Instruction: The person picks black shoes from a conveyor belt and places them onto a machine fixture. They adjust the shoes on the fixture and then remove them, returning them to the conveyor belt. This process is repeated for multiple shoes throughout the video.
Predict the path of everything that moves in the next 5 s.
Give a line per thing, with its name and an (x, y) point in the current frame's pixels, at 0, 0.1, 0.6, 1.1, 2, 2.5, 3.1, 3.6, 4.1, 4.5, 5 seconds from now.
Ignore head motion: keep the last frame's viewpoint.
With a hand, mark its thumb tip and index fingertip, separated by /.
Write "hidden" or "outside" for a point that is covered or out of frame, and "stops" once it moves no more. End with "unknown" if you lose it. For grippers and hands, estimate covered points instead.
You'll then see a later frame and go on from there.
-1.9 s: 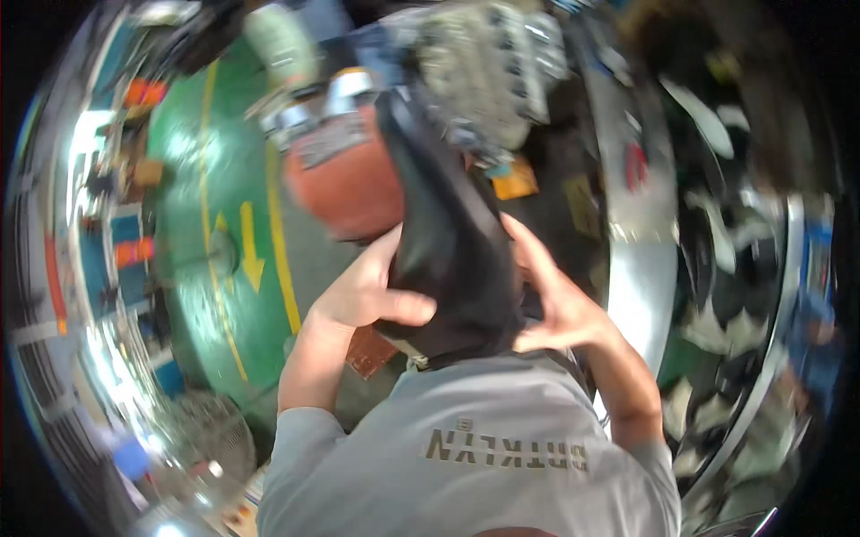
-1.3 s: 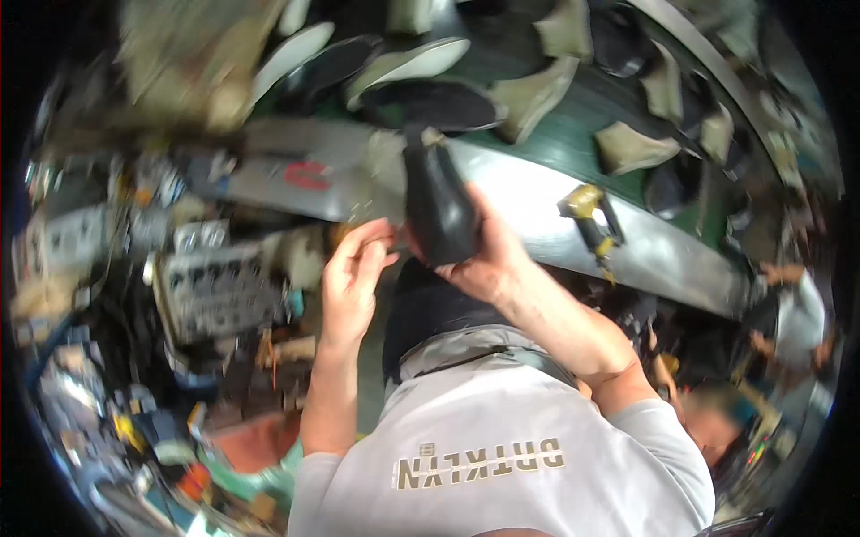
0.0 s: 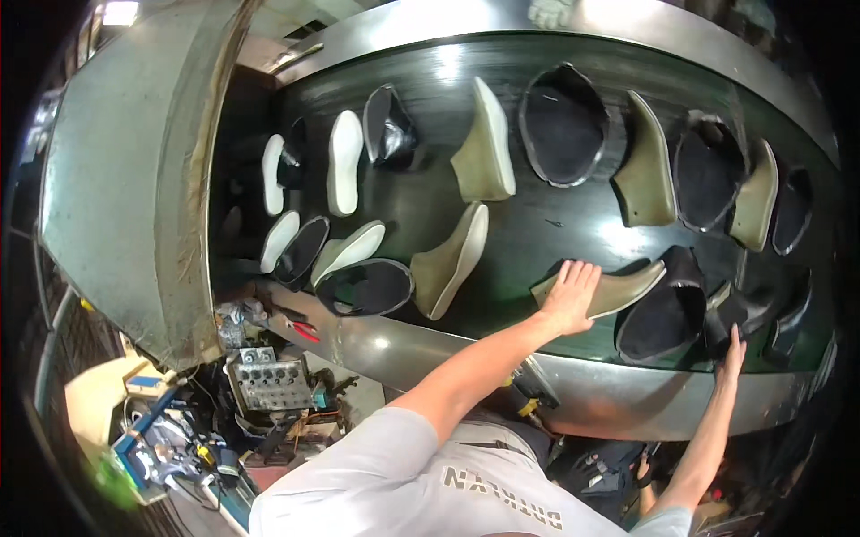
olive shoe last with white insole: (605, 291) (601, 293) (535, 297) (547, 302) stops
black leather boot upper: (662, 313) (662, 313) (669, 304) (638, 301) (653, 315) stops
black leather boot upper: (791, 209) (791, 209) (791, 209) (791, 209) (798, 197) (666, 290) (375, 372) (369, 439) (344, 418) (336, 420) (327, 409)
olive shoe last with white insole: (755, 199) (755, 199) (755, 199) (755, 199) (755, 199) (769, 229) (782, 268) (611, 348) (435, 368) (397, 365) (348, 437)
left hand: (589, 321)/(597, 268) (584, 321)/(590, 269) (515, 316)/(508, 272) (277, 213)/(269, 190) (658, 203)/(676, 168) (644, 315)/(631, 302) (368, 414)/(359, 411) (323, 450)/(338, 432) (294, 425)/(302, 420) (322, 440)/(321, 423) (298, 420)/(309, 412)
right hand: (738, 327)/(739, 329) (738, 329)/(744, 332) (670, 265)/(680, 268) (644, 305)/(640, 308) (832, 221)/(822, 218) unknown

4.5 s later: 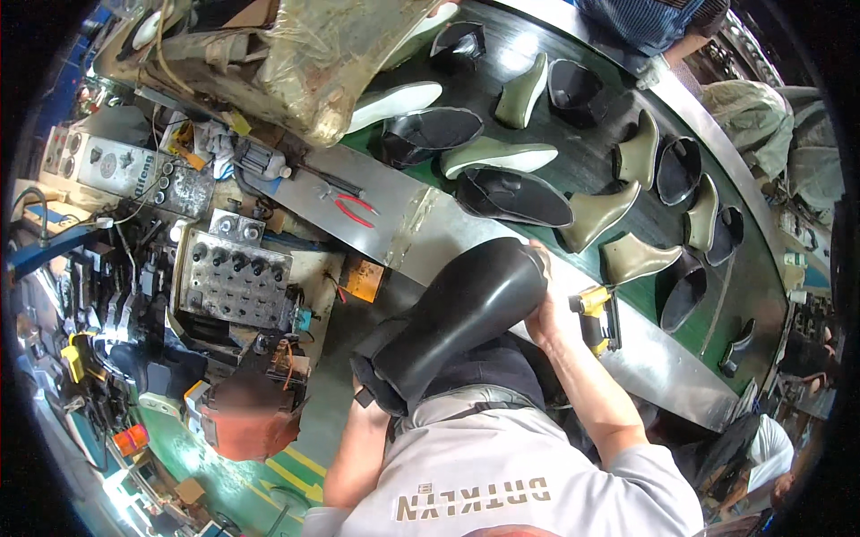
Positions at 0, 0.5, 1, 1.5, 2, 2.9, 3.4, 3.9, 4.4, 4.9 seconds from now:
black ankle boot on a last: (161, 376) (161, 376) (161, 376) (161, 376) (161, 376) (145, 360) hidden hidden hidden hidden
black leather boot upper: (454, 322) (466, 298) (484, 295) (411, 304) (254, 367) (185, 446) (143, 372) (142, 361) (130, 371) (140, 359)
olive shoe last with white insole: (539, 266) (416, 361) (484, 390) (454, 412) (312, 466) (197, 430) (164, 414) (161, 392) (136, 399) (156, 398)
left hand: (416, 355)/(415, 328) (389, 314)/(418, 302) (445, 312)/(454, 301) (365, 300)/(379, 290) (231, 383)/(243, 367) (180, 463)/(177, 450) (137, 389)/(141, 374) (134, 378)/(139, 364) (127, 381)/(129, 364) (138, 375)/(143, 361)
right hand: (552, 256)/(534, 243) (544, 230)/(532, 217) (518, 188)/(499, 186) (400, 192)/(388, 195) (190, 268)/(199, 289) (138, 356)/(144, 346) (127, 339)/(133, 339) (136, 332)/(140, 334) (117, 344)/(122, 352) (132, 325)/(139, 330)

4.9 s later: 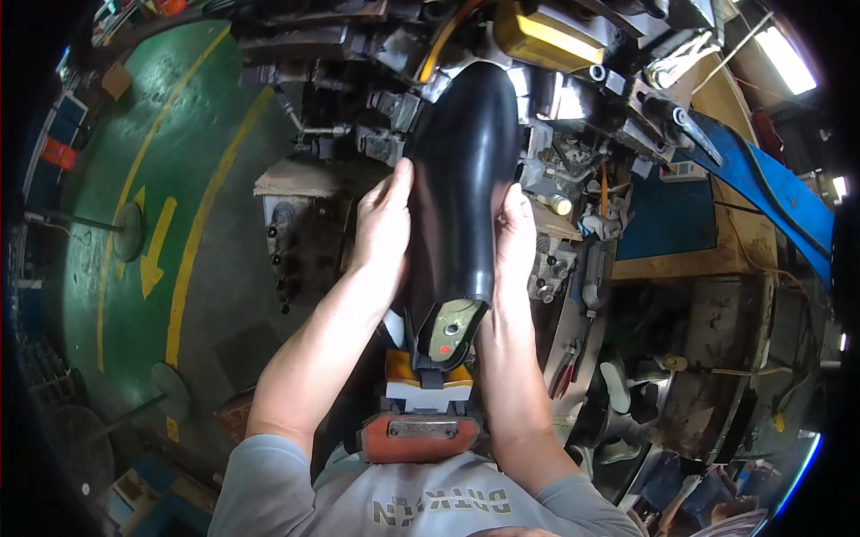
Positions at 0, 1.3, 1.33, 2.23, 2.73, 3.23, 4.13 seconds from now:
black leather boot upper: (460, 201) (459, 196) (462, 198) (423, 319) (476, 247) stops
olive shoe last with white insole: (454, 328) (461, 337) (463, 337) (445, 375) (467, 346) stops
left hand: (401, 161)/(425, 171) (376, 230)/(408, 232) (383, 234)/(416, 238) (388, 214)/(424, 214) (317, 282)/(323, 265) (315, 333)/(319, 316) (487, 447)/(487, 436)
right hand: (515, 184)/(503, 195) (484, 251)/(451, 240) (480, 253)/(451, 241) (487, 226)/(455, 214) (508, 269)/(484, 280) (496, 425)/(483, 427) (525, 519)/(531, 510)

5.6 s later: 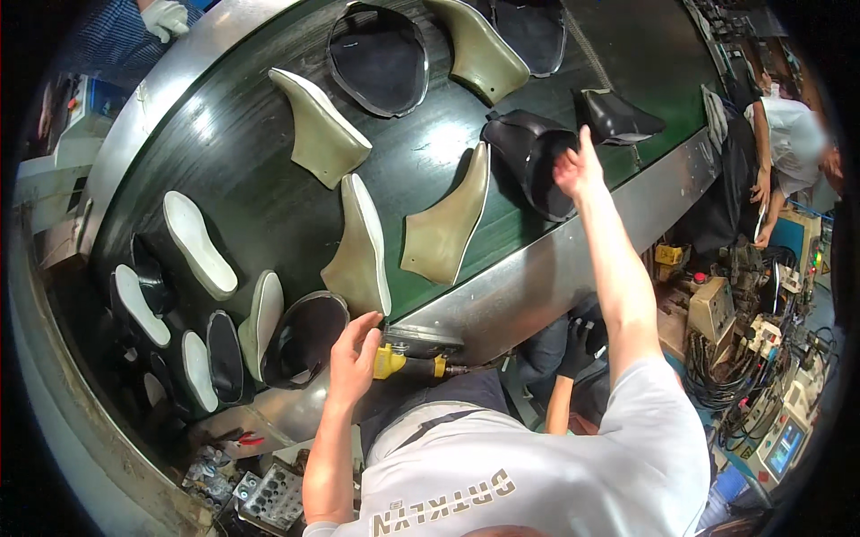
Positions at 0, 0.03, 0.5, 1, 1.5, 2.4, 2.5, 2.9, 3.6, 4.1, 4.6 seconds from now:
olive shoe last with white insole: (447, 228) (447, 228) (447, 228) (447, 228) (447, 228) (447, 228) (475, 213) (476, 239) (373, 414) (356, 472) (348, 502)
black leather boot upper: (532, 158) (529, 159) (524, 158) (335, 502) (348, 509) (288, 411) (277, 424) (283, 479) (347, 483) (325, 507) (311, 504)
left hand: (378, 333)/(377, 316) (381, 335)/(380, 317) (430, 369)/(445, 316) (282, 515)/(285, 504) (299, 522)/(302, 510) (254, 476)/(260, 460) (250, 467)/(251, 443) (265, 515)/(259, 496) (322, 498)/(323, 480) (321, 520)/(317, 504) (314, 525)/(310, 512)
right hand: (584, 129)/(561, 147) (578, 123)/(555, 143) (605, 169)/(558, 131) (391, 512)/(350, 483) (373, 520)/(348, 517) (509, 178)/(516, 170) (502, 141)/(538, 138) (475, 203)/(483, 169) (364, 440)/(349, 425) (316, 479)/(306, 460) (274, 478)/(268, 462)

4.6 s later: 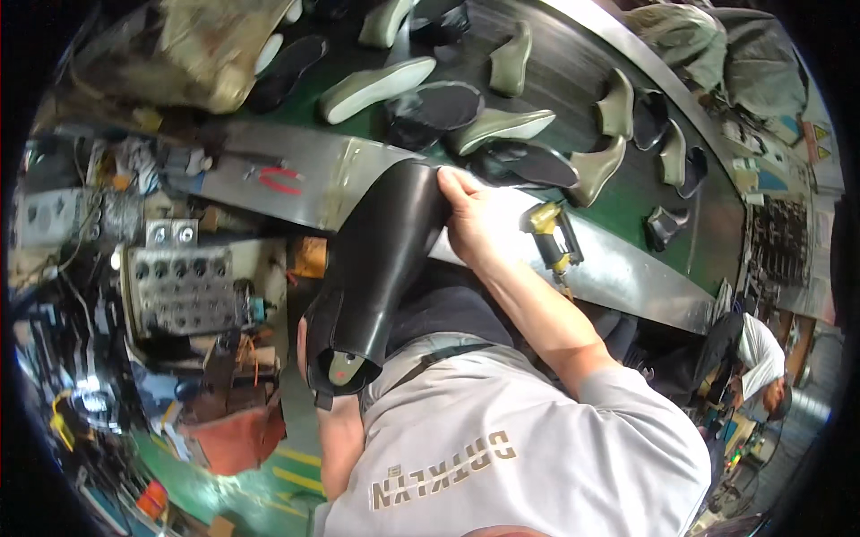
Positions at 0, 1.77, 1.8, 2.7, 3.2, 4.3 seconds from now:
olive shoe last with white insole: (363, 336) (211, 411) (205, 407) (177, 366) (175, 355) (181, 361)
black leather boot upper: (376, 271) (116, 446) (113, 444) (105, 418) stops
left hand: (319, 314)/(336, 290) (132, 442)/(130, 424) (130, 440)/(128, 422) (120, 419)/(119, 400) (124, 413)/(133, 409) (140, 423)/(135, 400)
right hand: (443, 174)/(429, 166) (106, 396)/(114, 401) (104, 395)/(112, 401) (96, 376)/(101, 385) (103, 360)/(108, 368) (120, 377)/(128, 391)

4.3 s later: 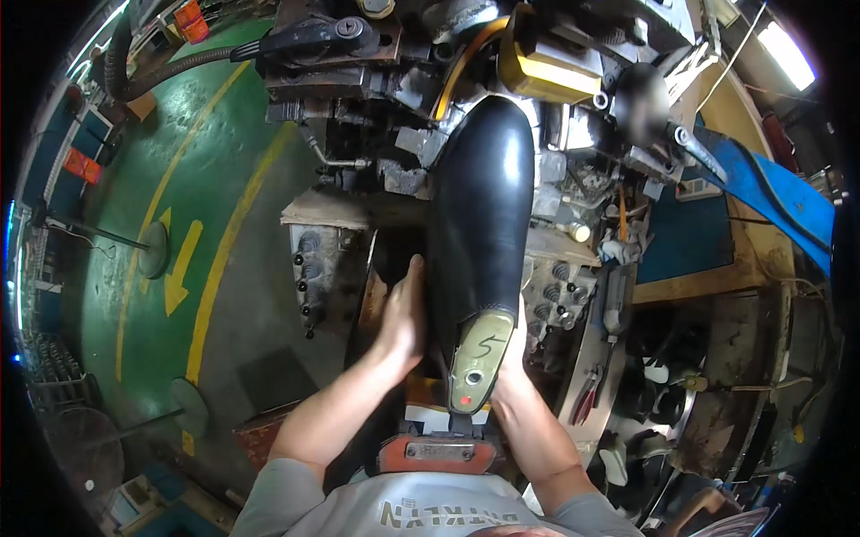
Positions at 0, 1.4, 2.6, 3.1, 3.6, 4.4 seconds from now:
olive shoe last with white insole: (481, 349) (332, 216) hidden hidden hidden hidden
black leather boot upper: (481, 228) (477, 277) (477, 277) hidden hidden hidden
black leather boot upper: hidden hidden (558, 515) outside outside outside
olive shoe last with white insole: hidden hidden (533, 536) outside outside outside
black leather boot upper: hidden hidden hidden (608, 308) (646, 437) (685, 483)
left hand: (412, 257)/(449, 258) (367, 329)/(365, 316) (538, 513)/(536, 503) (629, 356)/(636, 331) (666, 512)/(679, 505) outside
right hand: (514, 275)/(476, 262) (536, 405)/(522, 412) (556, 536)/(546, 511) outside outside outside

